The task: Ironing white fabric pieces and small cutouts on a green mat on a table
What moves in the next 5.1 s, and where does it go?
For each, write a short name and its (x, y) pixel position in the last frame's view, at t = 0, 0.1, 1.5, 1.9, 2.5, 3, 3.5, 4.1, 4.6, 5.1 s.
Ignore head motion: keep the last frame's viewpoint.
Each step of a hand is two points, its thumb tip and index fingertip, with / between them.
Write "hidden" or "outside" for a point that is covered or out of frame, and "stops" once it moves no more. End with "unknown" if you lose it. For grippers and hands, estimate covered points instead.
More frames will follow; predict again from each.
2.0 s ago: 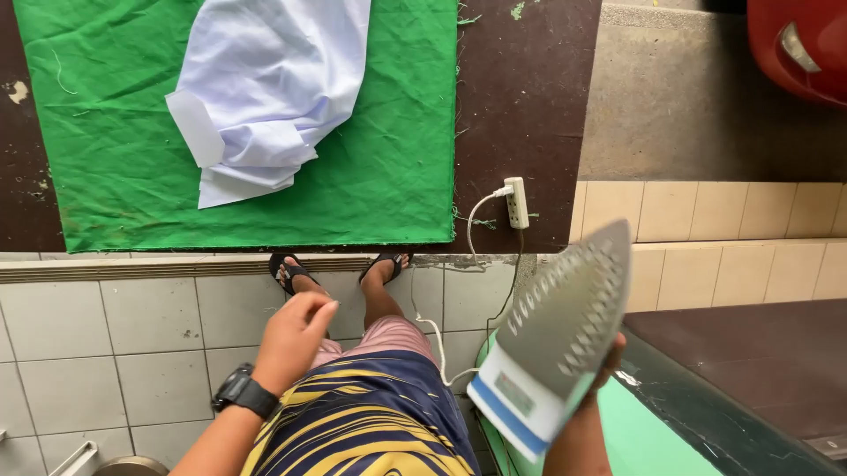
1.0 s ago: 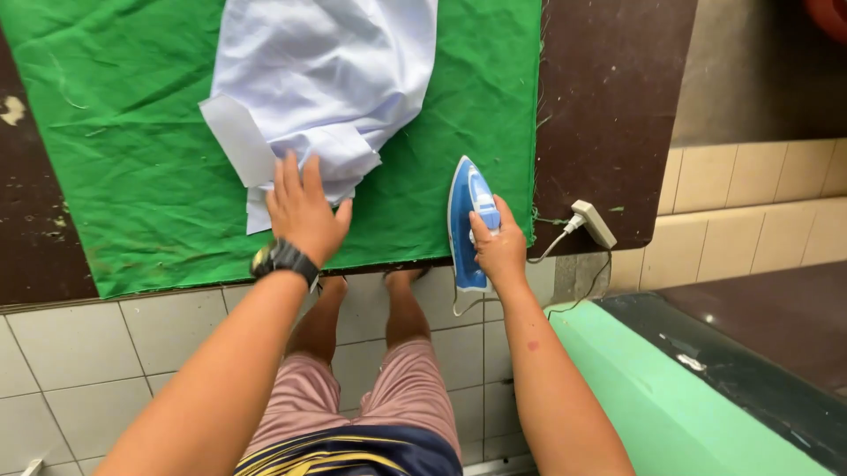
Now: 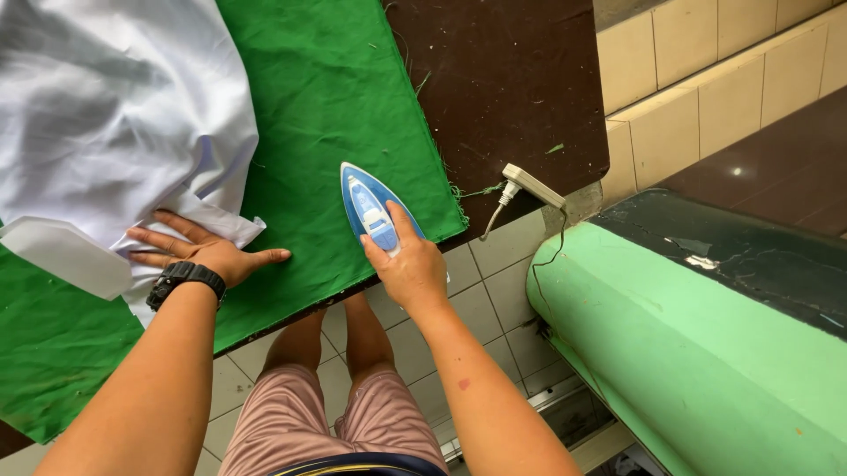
blue and white iron: (380, 222) (381, 219) (364, 144) (345, 167) (331, 219) (316, 172) (318, 177) (332, 181) (331, 178) (310, 179)
right hand: (366, 239)/(391, 205) (365, 238)/(391, 205) (355, 133)/(386, 113) (334, 156)/(371, 137) (321, 212)/(357, 186) (305, 155)/(342, 129) (303, 172)/(344, 144) (329, 217)/(361, 192) (331, 202)/(362, 177) (296, 169)/(348, 142)

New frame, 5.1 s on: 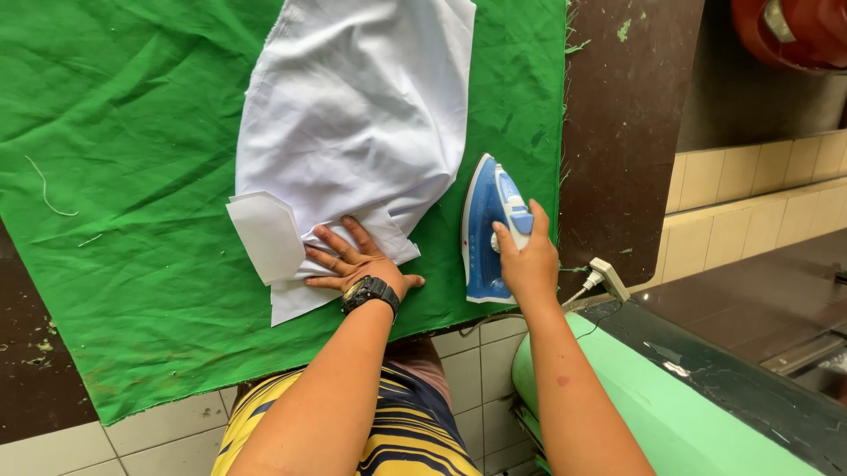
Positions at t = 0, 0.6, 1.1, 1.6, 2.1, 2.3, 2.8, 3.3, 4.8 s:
blue and white iron: (495, 230) (508, 224) (501, 249) (612, 244) (606, 257) (593, 257) (524, 244) (522, 242) (514, 244)
left hand: (418, 281)/(342, 220) (419, 283)/(342, 223) (419, 288)/(372, 226) (505, 252)/(514, 206) (511, 251)/(519, 204) (510, 251)/(518, 205) (484, 291)/(492, 248) (496, 292)/(519, 249) (268, 251)/(216, 245)
right hand: (497, 221)/(532, 210) (510, 222)/(536, 212) (501, 248)/(525, 234) (617, 239)/(638, 230) (615, 262)/(625, 248) (599, 262)/(611, 246) (525, 245)/(532, 244) (522, 251)/(533, 254) (514, 223)/(537, 204)

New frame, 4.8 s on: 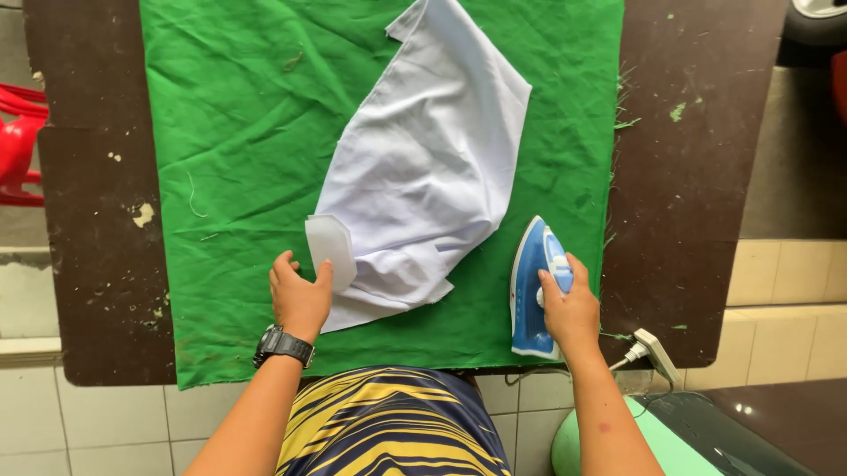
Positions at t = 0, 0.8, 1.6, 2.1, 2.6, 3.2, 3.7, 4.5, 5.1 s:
blue and white iron: (539, 287) (555, 303) (582, 290) (574, 297) stops
large white fabric piece: (426, 172) (426, 172) (426, 172) (426, 172) (426, 172) (426, 172) (417, 171) (242, 237) (215, 2)
small white cutout: (331, 250) (329, 249) (332, 250) (323, 259) (311, 287) (397, 314) (477, 305) (472, 313) (472, 313)
left hand: (324, 265)/(286, 254) (333, 251)/(314, 253) (326, 253)/(316, 253) (317, 258)/(311, 261) (302, 281)/(301, 284) (342, 295)/(340, 292) (317, 241)/(317, 244) outside outside
right hand: (542, 269)/(569, 255) (562, 282)/(574, 279) (610, 267)/(613, 267) (684, 330)/(674, 329) (421, 388)/(423, 386) (402, 325)/(404, 312) (466, 318)/(497, 303) (537, 266)/(533, 264) outside

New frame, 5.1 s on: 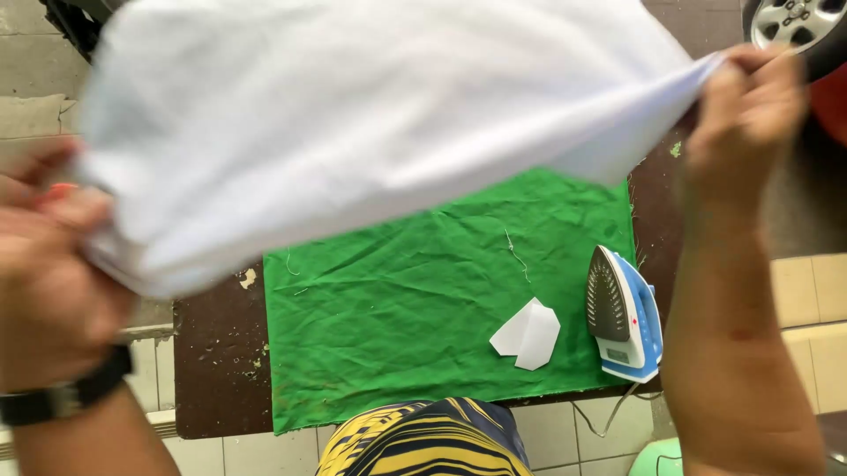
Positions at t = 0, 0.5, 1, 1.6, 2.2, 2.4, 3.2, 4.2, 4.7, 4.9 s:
large white fabric piece: (371, 112) (427, 181) (426, 176) (408, 201) (407, 213) (405, 189) (406, 155) (421, 181) (416, 182) (412, 189)
left hand: (91, 192)/(53, 136) (324, 297)/(306, 289) (351, 319)/(355, 313) (304, 343)/(309, 333) (310, 363)/(315, 364) (279, 293)/(296, 279) (284, 259)/(286, 260) (330, 353)/(319, 357) (329, 400)/(333, 408) (319, 413)/(315, 426)
right hand: (742, 64)/(746, 64) (539, 203)/(546, 186) (416, 321)/(414, 340) (539, 210)/(522, 213) (564, 232)/(574, 230) (580, 185)/(589, 183) (582, 155)/(589, 155) (561, 221)/(571, 220) (511, 348)/(509, 346) (539, 344)/(556, 342)

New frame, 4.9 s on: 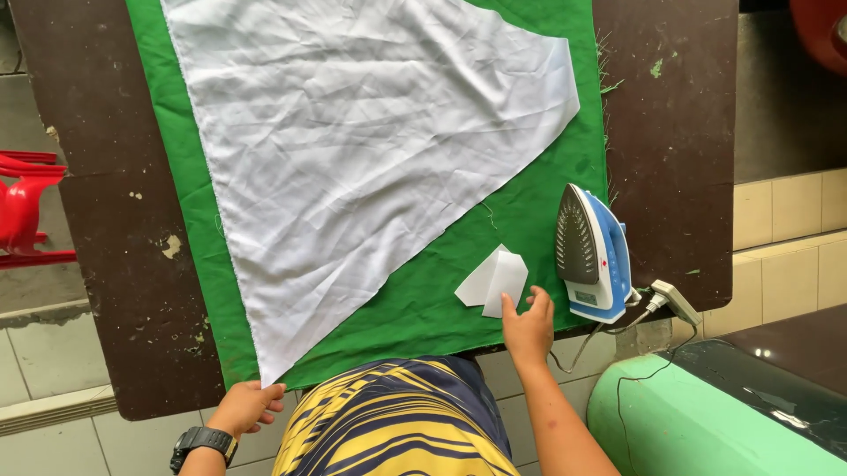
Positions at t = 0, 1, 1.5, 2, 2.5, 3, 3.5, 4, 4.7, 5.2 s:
blue and white iron: (592, 254) (592, 254) (592, 254) (594, 251) (578, 251) (583, 231) (646, 279) (562, 320) (563, 298) (567, 254)
small white cutout: (506, 283) (330, 274) stops
left hand: (282, 382)/(280, 395) (305, 281)/(307, 282) (320, 299)/(291, 273) (343, 310)/(325, 290) (354, 307)/(337, 288) (356, 308)/(341, 289) (374, 311)/(364, 292) (404, 327)/(405, 288) stops
right hand: (508, 295)/(526, 291) (408, 268)/(413, 244) (512, 257)/(517, 241) (608, 252)/(612, 241) (585, 239)/(599, 228) (588, 217)/(603, 207) (672, 269)/(686, 256) (555, 307)/(577, 295) (565, 285)/(585, 278) (566, 236)/(586, 227)

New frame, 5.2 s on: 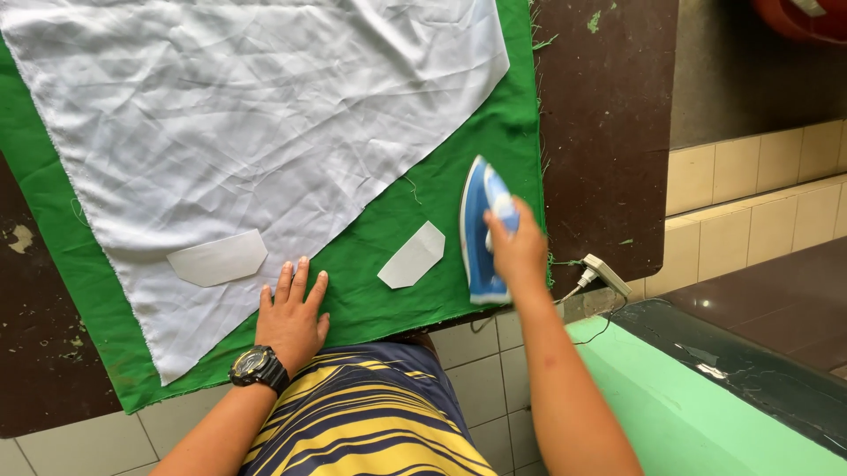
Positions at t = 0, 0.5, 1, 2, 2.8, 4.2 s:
blue and white iron: (488, 231) (476, 321) (303, 290) (279, 296) (213, 289) (382, 415)
left hand: (323, 316)/(323, 274) (328, 317)/(324, 275) (260, 301)/(238, 263) (268, 303)/(244, 262) (219, 321)/(206, 285) (180, 313)/(178, 276)
right hand: (489, 212)/(512, 200) (481, 313)/(502, 294) (316, 302)/(329, 259) (294, 306)/(314, 263) (223, 307)/(236, 263) (318, 426)/(353, 377)

